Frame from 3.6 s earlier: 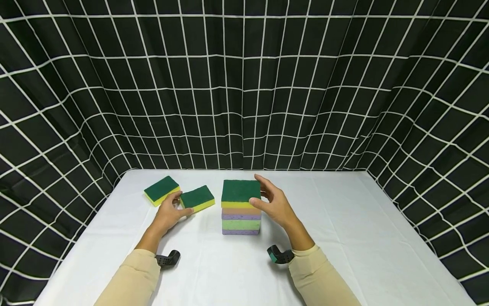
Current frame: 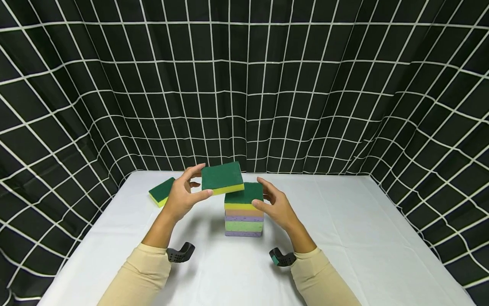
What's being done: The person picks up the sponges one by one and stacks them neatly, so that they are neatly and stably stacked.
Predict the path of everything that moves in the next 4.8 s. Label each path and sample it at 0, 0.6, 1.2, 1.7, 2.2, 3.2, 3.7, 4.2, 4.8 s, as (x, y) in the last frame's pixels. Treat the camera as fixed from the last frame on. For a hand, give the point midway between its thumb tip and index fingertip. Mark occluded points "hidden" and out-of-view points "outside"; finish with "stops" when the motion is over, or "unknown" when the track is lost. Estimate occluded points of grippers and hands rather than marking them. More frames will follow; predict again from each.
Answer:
yellow sponge with green scouring top: (222, 178) (235, 181) (241, 184) (243, 185) stops
left hand: (213, 178) (225, 180) (232, 182) (235, 182) (236, 183) (235, 184) stops
right hand: (260, 189) (260, 190) (260, 190) (260, 190) (259, 191) (265, 186) (263, 176) (257, 179) (257, 180)

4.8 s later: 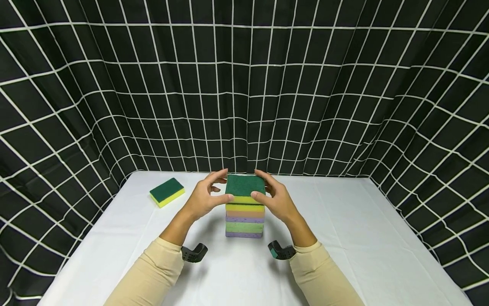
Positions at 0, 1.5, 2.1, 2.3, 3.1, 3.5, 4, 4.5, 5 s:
left hand: (234, 182) (148, 156) (142, 168) (143, 173) (154, 188) (157, 190) (162, 195) (162, 198) (156, 199)

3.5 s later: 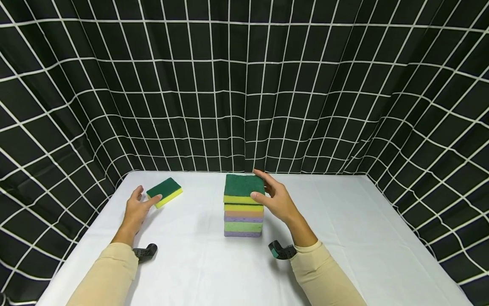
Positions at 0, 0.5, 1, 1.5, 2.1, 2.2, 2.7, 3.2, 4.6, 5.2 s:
yellow sponge with green scouring top: (165, 192) (165, 192) (165, 196) (159, 197) (153, 192) (153, 191) (155, 184) (163, 179) (211, 171) (226, 174)
left hand: (154, 190) (159, 195) (158, 198) (152, 200) (146, 195) (146, 193) (147, 186) (155, 181) (199, 171) (215, 172)

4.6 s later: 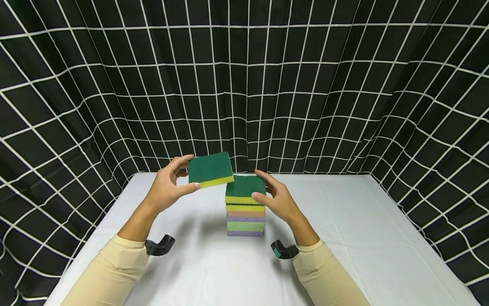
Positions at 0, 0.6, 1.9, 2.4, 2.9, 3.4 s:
yellow sponge with green scouring top: (211, 170) (226, 172) (244, 178) stops
left hand: (201, 171) (217, 172) (236, 175) stops

